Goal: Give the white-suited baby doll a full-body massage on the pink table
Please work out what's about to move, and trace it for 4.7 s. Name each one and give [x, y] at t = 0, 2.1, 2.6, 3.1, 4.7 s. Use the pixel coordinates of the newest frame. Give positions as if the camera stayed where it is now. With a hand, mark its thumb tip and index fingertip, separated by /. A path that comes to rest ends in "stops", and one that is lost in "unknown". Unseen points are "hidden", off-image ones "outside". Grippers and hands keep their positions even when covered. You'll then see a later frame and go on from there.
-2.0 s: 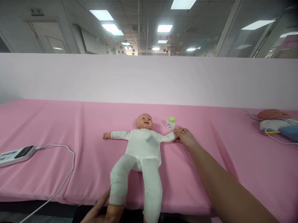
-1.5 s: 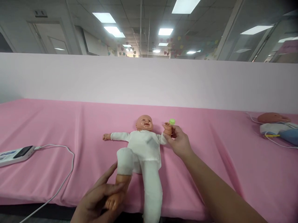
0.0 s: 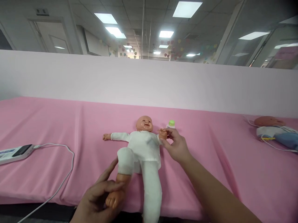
left hand: [122, 201]/[121, 188] [129, 184]/[131, 173] unknown
right hand: [162, 139]/[163, 131] [156, 144]/[152, 136] [174, 134]/[180, 130] [168, 133]/[172, 124] [162, 139]/[161, 129]

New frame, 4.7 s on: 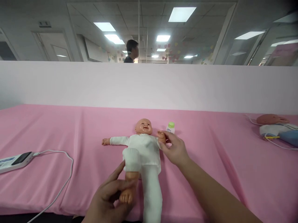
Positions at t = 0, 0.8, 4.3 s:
right hand: [161, 141]/[161, 132] [173, 134]/[175, 131] [161, 212]/[163, 197]

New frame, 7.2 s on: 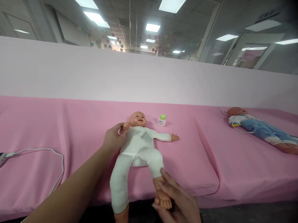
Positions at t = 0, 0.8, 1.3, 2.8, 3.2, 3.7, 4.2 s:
right hand: [159, 202]/[159, 184] [157, 211]/[154, 198] [157, 207]/[154, 193] [157, 196]/[154, 180] [150, 166]/[149, 151] unknown

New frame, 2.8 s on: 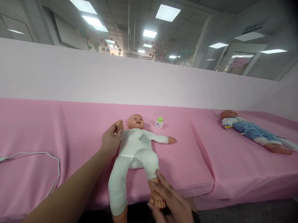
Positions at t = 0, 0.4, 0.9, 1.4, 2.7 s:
left hand: [122, 130]/[122, 125] [130, 136]/[132, 129] unknown
right hand: [156, 196]/[153, 180] [149, 167]/[147, 152] unknown

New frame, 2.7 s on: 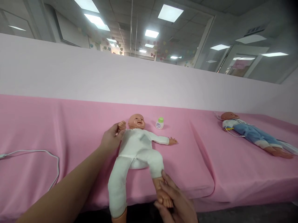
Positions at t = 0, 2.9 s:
left hand: [124, 130]/[124, 127] [143, 135]/[137, 132]

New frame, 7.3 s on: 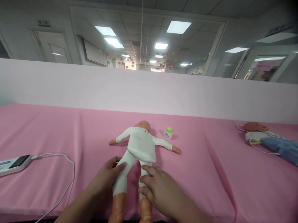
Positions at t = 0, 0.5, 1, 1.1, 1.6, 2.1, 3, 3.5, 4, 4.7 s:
left hand: [128, 162]/[127, 165] [128, 159]/[124, 154] [137, 164]/[138, 156] [137, 160]/[139, 154] [141, 163]/[143, 152] [140, 155]/[142, 146] [140, 145]/[140, 138] [142, 144]/[143, 141] [141, 141]/[142, 136] [140, 143]/[142, 132]
right hand: [141, 187]/[140, 191] [150, 181]/[146, 182] [145, 172]/[142, 158] [144, 166]/[141, 156] [144, 160]/[139, 156] [146, 153]/[144, 146] [145, 154]/[147, 138] [146, 144]/[145, 137] [146, 143]/[145, 135] [145, 145]/[147, 133]

